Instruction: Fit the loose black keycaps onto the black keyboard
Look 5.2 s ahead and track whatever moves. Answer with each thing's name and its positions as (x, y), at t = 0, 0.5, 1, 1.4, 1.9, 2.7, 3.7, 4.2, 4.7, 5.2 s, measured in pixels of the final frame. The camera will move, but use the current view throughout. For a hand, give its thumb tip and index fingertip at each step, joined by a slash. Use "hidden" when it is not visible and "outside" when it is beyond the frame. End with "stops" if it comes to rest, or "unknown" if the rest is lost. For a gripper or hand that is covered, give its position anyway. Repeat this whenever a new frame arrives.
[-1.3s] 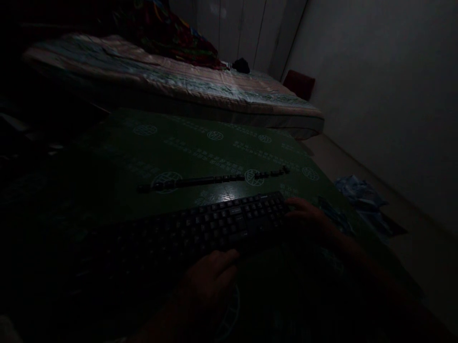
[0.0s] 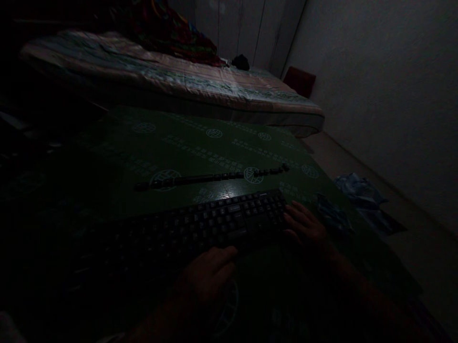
black keycap: (285, 167) (285, 167) (285, 167) (285, 167) (285, 167) (285, 167) (284, 166) (282, 166) (286, 174) (308, 216)
right hand: (287, 230)/(282, 217) (291, 228)/(288, 215) (287, 229)/(284, 217) (303, 221)/(301, 210) (301, 220)/(295, 217) (298, 226)/(292, 222) (282, 169)/(284, 166) (278, 167)/(280, 163) (285, 173)/(285, 173) (308, 218)/(303, 210)

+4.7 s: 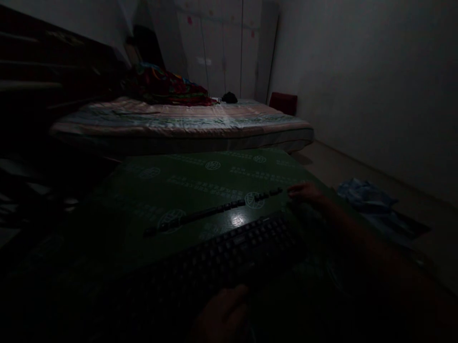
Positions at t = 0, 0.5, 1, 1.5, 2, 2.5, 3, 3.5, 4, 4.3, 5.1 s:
black keycap: (288, 193) (316, 238) (315, 248) (302, 242) stops
left hand: (240, 316)/(253, 307) (241, 313)/(252, 312) (242, 313)/(252, 312) (243, 316)/(252, 318) (245, 316)/(253, 316) (246, 317)/(253, 317) (247, 316)/(253, 315) (247, 318)/(254, 317) (247, 317)/(254, 318) (247, 319)/(254, 317) (249, 320)/(254, 320)
right hand: (286, 193)/(287, 192) (316, 239)/(311, 229) (316, 245)/(310, 236) (307, 244)/(300, 237) (306, 243)/(299, 240) (306, 241)/(299, 240) (305, 239)/(301, 239) (306, 241)/(304, 243) (308, 243)/(301, 245) (308, 244)/(298, 241) (308, 246)/(299, 234)

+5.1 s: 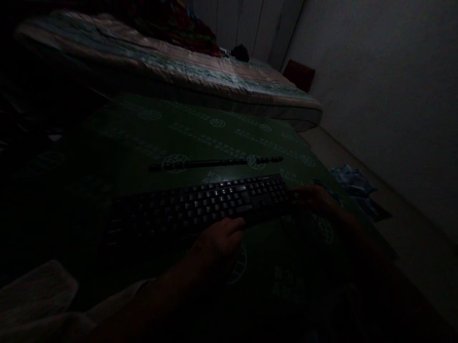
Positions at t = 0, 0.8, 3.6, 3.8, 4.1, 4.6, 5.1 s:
black keycap: (291, 194) (293, 197) hidden hidden hidden hidden (276, 231)
left hand: (239, 241)/(242, 242) (239, 242)/(243, 243) (239, 262)/(239, 251) (240, 262)/(239, 252) (241, 262)/(240, 253) (246, 264)/(245, 254) (248, 262)/(246, 256)

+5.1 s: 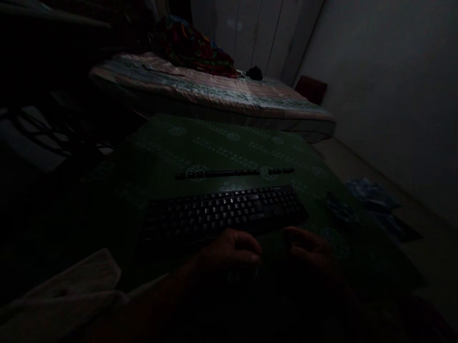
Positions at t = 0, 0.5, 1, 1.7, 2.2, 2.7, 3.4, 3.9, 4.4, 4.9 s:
black keycap: (288, 238) (311, 208) (304, 208) (302, 208) stops
right hand: (288, 248)/(284, 232) (312, 216)/(308, 205) (308, 216)/(302, 205) (308, 216)/(300, 206) (306, 221)/(301, 208) (304, 223)/(301, 209) (304, 226)/(301, 209) (308, 224)/(302, 211) stops

